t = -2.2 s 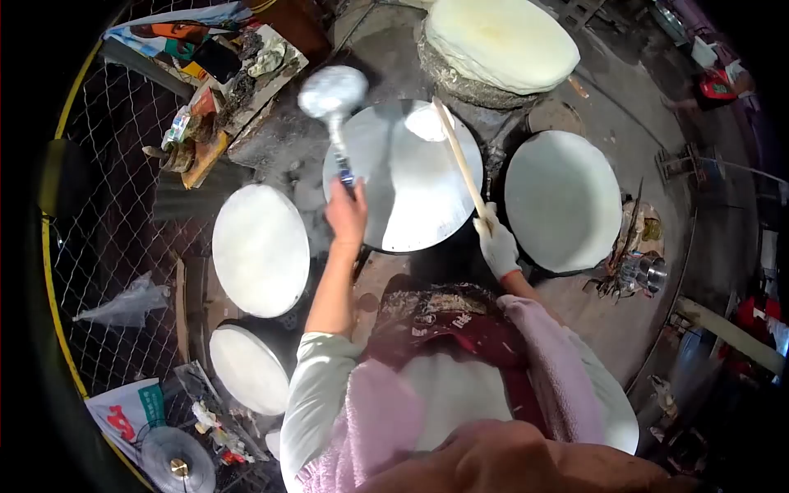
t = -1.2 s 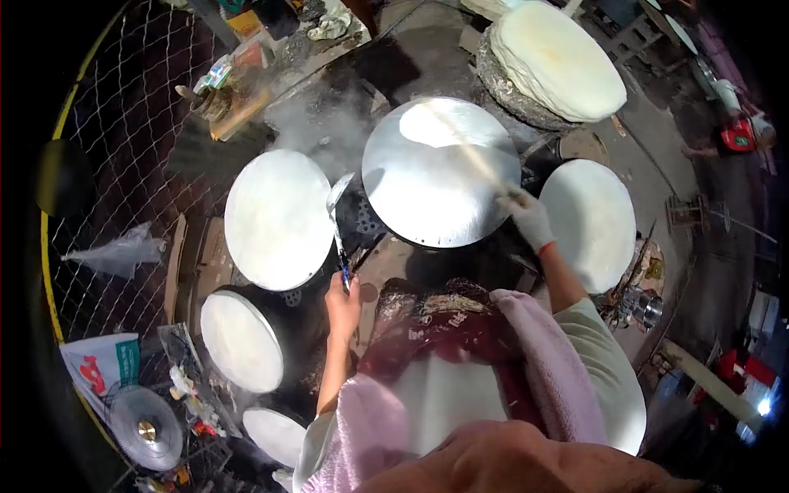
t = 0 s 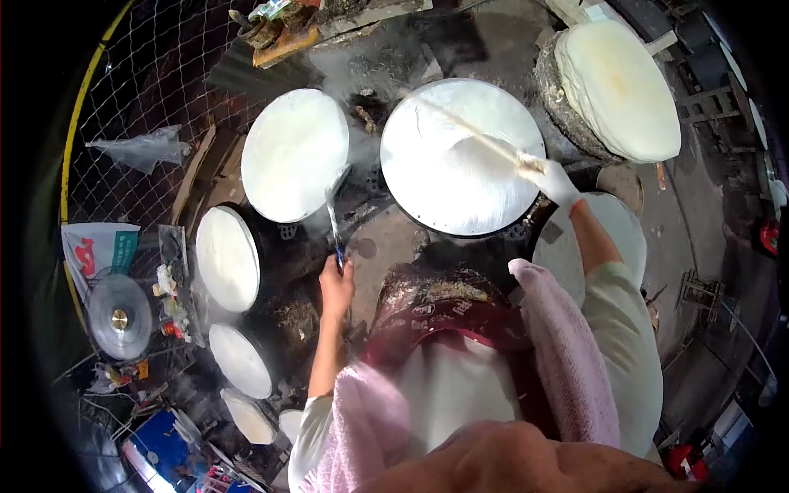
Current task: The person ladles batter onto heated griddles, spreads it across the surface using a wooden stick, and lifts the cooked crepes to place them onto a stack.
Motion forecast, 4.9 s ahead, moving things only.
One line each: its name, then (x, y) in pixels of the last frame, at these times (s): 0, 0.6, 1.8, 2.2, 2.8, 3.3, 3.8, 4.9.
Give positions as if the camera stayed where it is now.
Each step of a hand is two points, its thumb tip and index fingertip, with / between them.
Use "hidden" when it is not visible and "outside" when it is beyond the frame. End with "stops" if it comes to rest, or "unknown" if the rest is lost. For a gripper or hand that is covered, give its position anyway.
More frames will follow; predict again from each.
metal ladle with blue handle: (334, 224) (377, 190) (289, 272) (312, 295) (333, 291) (341, 284) (371, 275) (428, 213)
long wooden spreading stick: (471, 131) (450, 168) (449, 191) (481, 187) (517, 129) (537, 199) (496, 202) (453, 217)
left hand: (348, 260)/(345, 264) (366, 229)/(360, 226) (305, 303)/(305, 302) (336, 324)/(337, 323) (360, 330)/(359, 327) (366, 323)/(366, 321) (390, 315)/(389, 314) (439, 226)/(442, 228)
right hand: (521, 177)/(516, 168) (511, 203)/(505, 196) (453, 248)/(464, 252) (494, 246)/(503, 249) (536, 182)/(553, 173) (522, 241)/(534, 230) (505, 263)/(505, 251) (467, 272)/(467, 261)

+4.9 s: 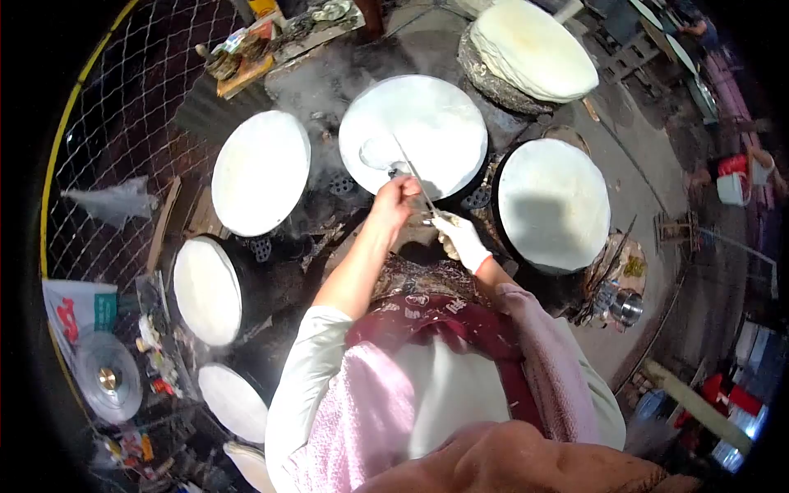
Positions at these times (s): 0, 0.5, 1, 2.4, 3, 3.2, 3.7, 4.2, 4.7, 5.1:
metal ladle with blue handle: (392, 168) (294, 271) (257, 446) outside outside outside outside (392, 483) (409, 469) (409, 491)
long wooden spreading stick: (415, 176) (454, 191) (242, 342) outside outside outside (282, 484) (329, 462) (387, 456) (405, 465)
thin round crepe with golden center: (308, 464) (308, 464) (308, 464) outside (253, 489) (240, 474) (250, 467) (248, 459) stops
left hand: (404, 177)/(407, 179) (301, 299)/(312, 297) (277, 454)/(278, 450) outside outside outside outside (402, 481)/(407, 480) (415, 466)/(419, 462) (417, 488)/(415, 490)
right hand: (441, 223)/(438, 216) (455, 218)/(455, 208) (292, 352)/(286, 339) outside outside (249, 482)/(253, 487) (265, 470)/(264, 474) (332, 450)/(320, 450) (395, 447)/(386, 438) (411, 451)/(407, 440)

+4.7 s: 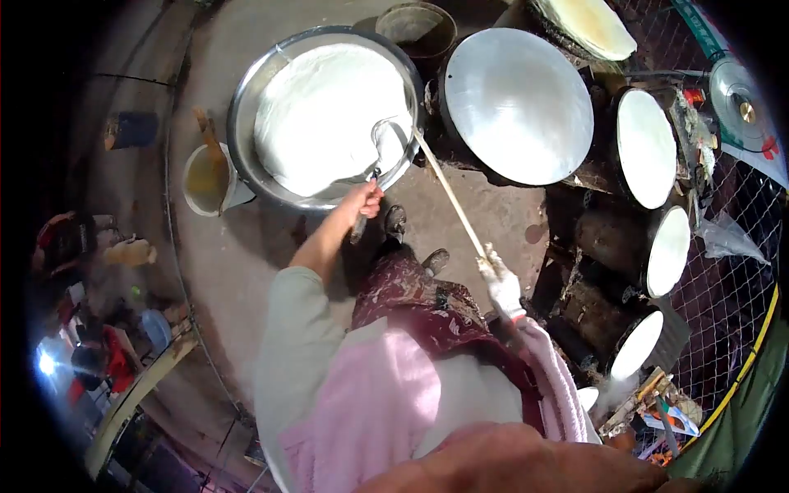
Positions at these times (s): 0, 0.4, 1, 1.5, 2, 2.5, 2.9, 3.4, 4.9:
metal ladle with blue handle: (377, 164) (396, 197) (198, 122) (388, 64) (591, 99) (526, 45) (487, 51) (430, 64) (405, 159)
long wooden spreading stick: (452, 200) (437, 231) (501, 158) (553, 153) (610, 129) (584, 108) (569, 99) (582, 95) (558, 104)
left hand: (375, 177)/(379, 193) (385, 211)/(393, 216) (193, 138)/(217, 143) (376, 79)/(394, 100) (590, 110)/(588, 124) (535, 93)/(521, 76) (482, 92)/(478, 89) (444, 108)/(444, 119) (422, 191)/(421, 202)
right hand: (480, 264)/(488, 252) (473, 300)/(475, 290) (507, 269)/(520, 243) (548, 243)/(559, 226) (604, 199)/(615, 185) (587, 168)/(588, 161) (584, 159)/(584, 153) (591, 154)/(587, 146) (598, 123)/(589, 115)

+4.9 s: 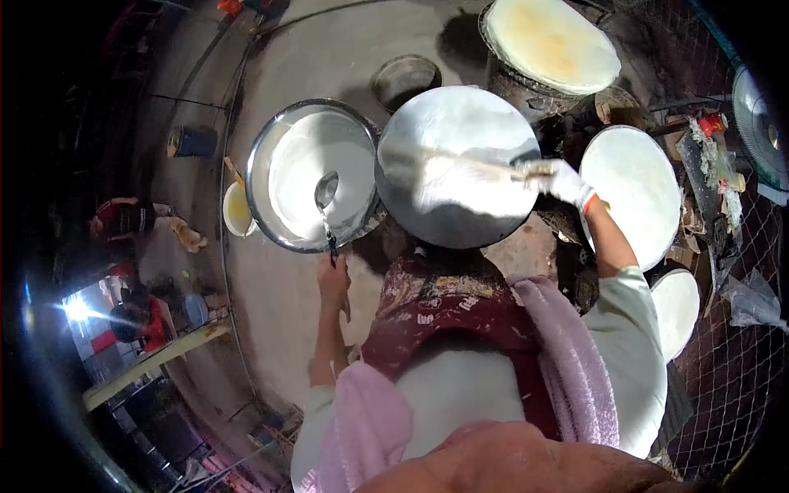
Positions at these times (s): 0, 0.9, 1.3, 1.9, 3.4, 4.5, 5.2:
metal ladle with blue handle: (328, 229) (391, 243) (278, 226) (260, 254) (321, 274) (453, 176) (376, 166)
long wooden spreading stick: (475, 166) (467, 220) (378, 199) (412, 201) (512, 144) (478, 240) (427, 213)
left hand: (339, 254)/(339, 261) (375, 282)/(368, 278) (291, 261)/(294, 261) (274, 275)/(276, 281) (338, 296)/(341, 298) (449, 197)/(443, 204) (352, 183)/(360, 198)
right hand: (526, 182)/(519, 172) (521, 257)/(517, 245) (382, 231)/(380, 233) (419, 258)/(430, 260) (537, 171)/(553, 156) (473, 283)/(477, 272) (440, 271)/(453, 261)

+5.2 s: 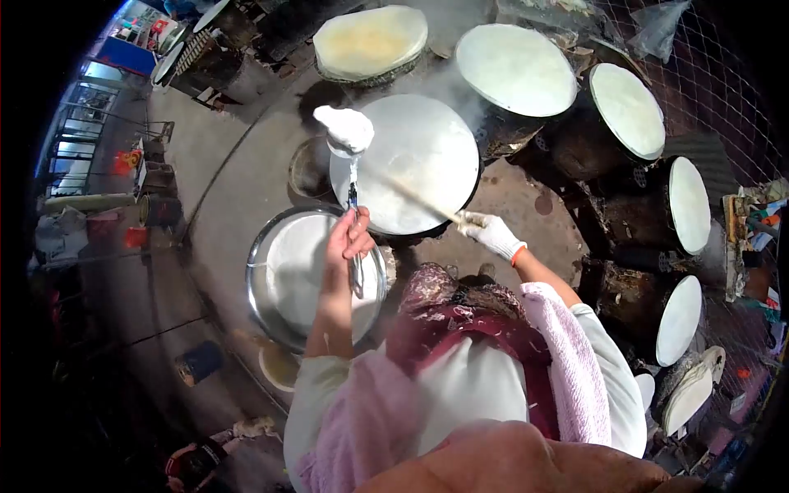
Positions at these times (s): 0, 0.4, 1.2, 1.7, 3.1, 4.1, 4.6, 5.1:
metal ladle with blue handle: (353, 179) (490, 191) (691, 357) (700, 344) (634, 366) (358, 278) (380, 335) (298, 408)
long wooden spreading stick: (417, 200) (548, 236) (643, 400) (695, 417) (680, 431) (455, 298) (411, 349) (474, 353)
thin round pale crepe: (644, 391) (644, 391) (644, 391) (680, 424) (683, 399) stops
left hand: (348, 208)/(363, 209) (471, 228)/(477, 238) (687, 354)/(683, 365) (698, 340)/(694, 348) (617, 380)/(623, 385) (360, 293)/(357, 299) (378, 340)/(386, 345) (301, 414)/(320, 420)
right hand: (466, 225)/(466, 213) (548, 294)/(559, 280) (626, 439)/(637, 431) (689, 435)/(696, 431) (672, 414)/(670, 418) (483, 357)/(495, 337) (447, 386)/(447, 374) (492, 405)/(501, 392)

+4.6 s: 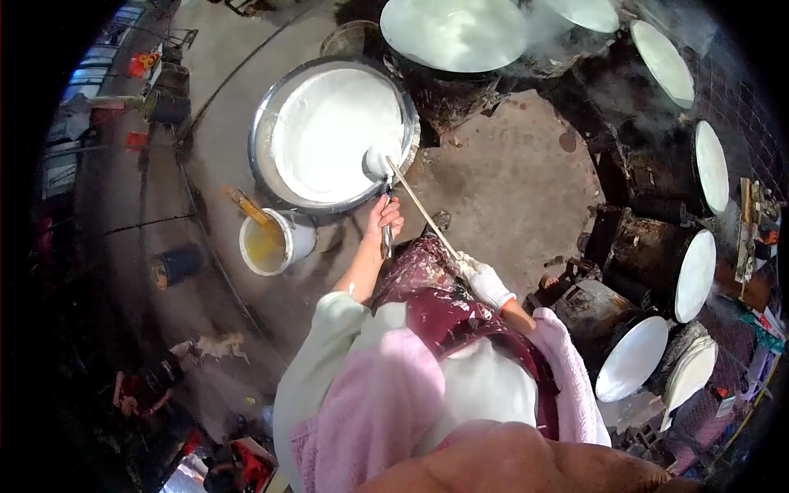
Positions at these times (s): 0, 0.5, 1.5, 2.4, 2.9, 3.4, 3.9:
metal ladle with blue handle: (387, 187) (261, 137) (644, 401) (684, 381) (689, 361) (689, 331) (687, 330)
long wooden spreading stick: (423, 211) (522, 181) (577, 415) (625, 404) (612, 412) (628, 401) (639, 380)
left hand: (383, 195)/(393, 200) (259, 176)/(287, 184) (643, 395)/(633, 401) (671, 384)/(669, 379) (682, 361)/(676, 361) (682, 335)/(675, 335) (679, 334)/(673, 336)
right hand: (462, 266)/(461, 255) (528, 283)/(543, 262) (539, 420)/(542, 421) (605, 405)/(601, 404) (592, 411)/(589, 411) (602, 411)/(601, 408) (609, 402)/(610, 397)

